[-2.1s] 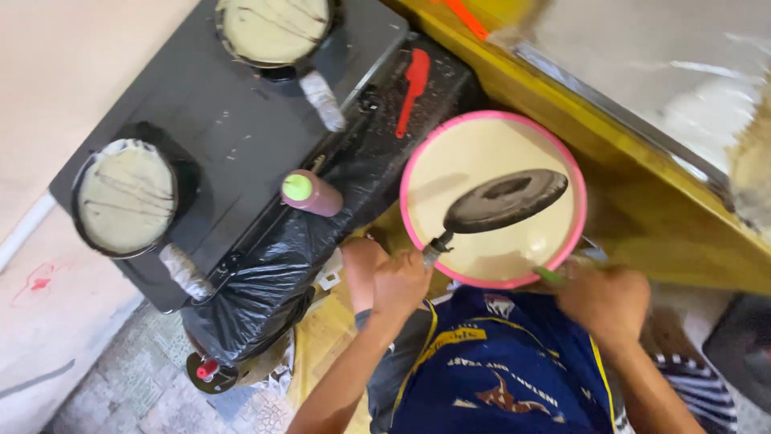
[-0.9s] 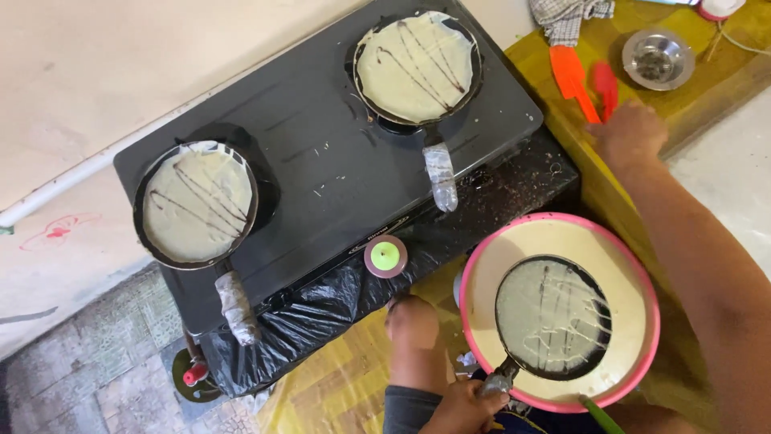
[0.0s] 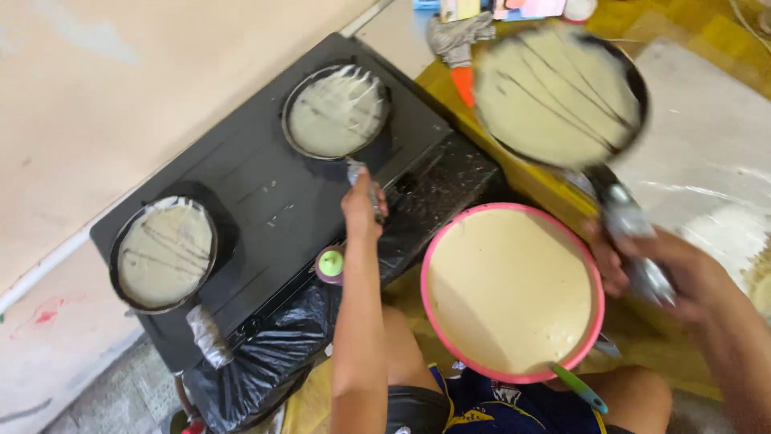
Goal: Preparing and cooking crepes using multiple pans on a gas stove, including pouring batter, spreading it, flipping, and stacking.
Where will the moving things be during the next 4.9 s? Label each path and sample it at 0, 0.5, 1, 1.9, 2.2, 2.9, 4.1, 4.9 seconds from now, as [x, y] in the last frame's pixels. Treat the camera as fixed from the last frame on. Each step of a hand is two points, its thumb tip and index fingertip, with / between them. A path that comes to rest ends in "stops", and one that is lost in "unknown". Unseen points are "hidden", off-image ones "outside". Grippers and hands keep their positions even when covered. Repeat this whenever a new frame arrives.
black crepe pan with wrapped handle: [560, 96] outside outside [218, 341] [247, 332] [509, 332] [439, 289] [476, 275]
ladle with green handle: [571, 381] [571, 381] [571, 381] [571, 381] [571, 381] [571, 381] [552, 367] [624, 331]
squeeze bottle with green cap: [331, 264] [331, 264] [331, 264] [331, 264] [353, 256] [554, 346] [346, 254] [346, 254]
crepe with chocolate lines: [555, 98] outside outside stops
left hand: [365, 169]/[377, 188] [365, 244]/[402, 265] [434, 320]/[452, 345] outside/[340, 430] outside [491, 428]/[480, 431] [426, 397]/[414, 404] [433, 344]/[409, 352]
right hand: [623, 247]/[583, 232] outside outside [374, 301]/[382, 276] [341, 276]/[365, 238] [580, 388]/[571, 336] [556, 368]/[560, 371] [694, 374]/[692, 360]

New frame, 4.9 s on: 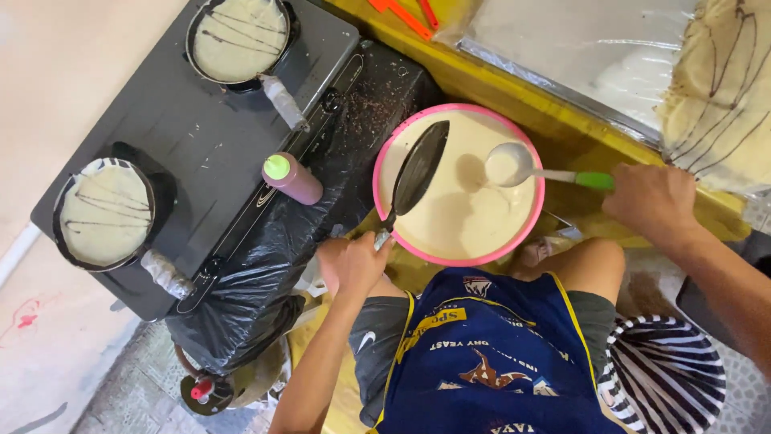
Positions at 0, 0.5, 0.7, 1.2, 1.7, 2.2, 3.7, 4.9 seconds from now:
black crepe pan with wrapped handle: [420, 168] [429, 152] [408, 152] [411, 138] [454, 180] [477, 162] [445, 165] [452, 171]
ladle with green handle: [554, 175] [504, 164] [505, 139] [489, 158] [502, 166] [535, 154] [542, 198] hidden
left hand: [393, 240]/[374, 254] [406, 214]/[406, 233] [395, 216]/[397, 236] [426, 234]/[431, 244] [428, 219]/[424, 242] [430, 244]/[425, 258] [394, 250]/[369, 256] [414, 245]/[413, 248]
right hand: [620, 198]/[620, 190] [584, 199]/[568, 174] [586, 176]/[573, 154] [585, 187]/[569, 174] [573, 209]/[564, 181] [592, 213]/[593, 184] [593, 237]/[591, 220] [475, 253]/[480, 233]

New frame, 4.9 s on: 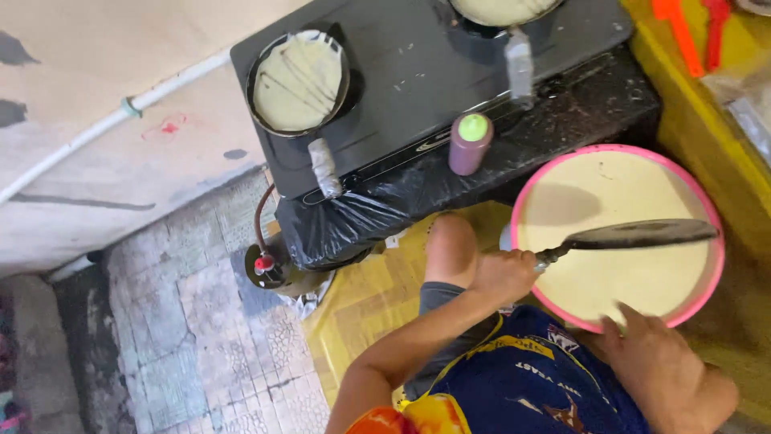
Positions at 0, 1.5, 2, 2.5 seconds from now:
black crepe pan with wrapped handle: [641, 234] [357, 75] [375, 72] [392, 70]
black crepe pan with wrapped handle: [298, 83] [766, 230] outside outside
crepe with chocolate lines: [298, 83] [768, 229] outside outside
left hand: [529, 270]/[525, 272] [297, 153]/[336, 150] unknown
right hand: [599, 321]/[614, 305] [754, 397]/[703, 353] outside outside

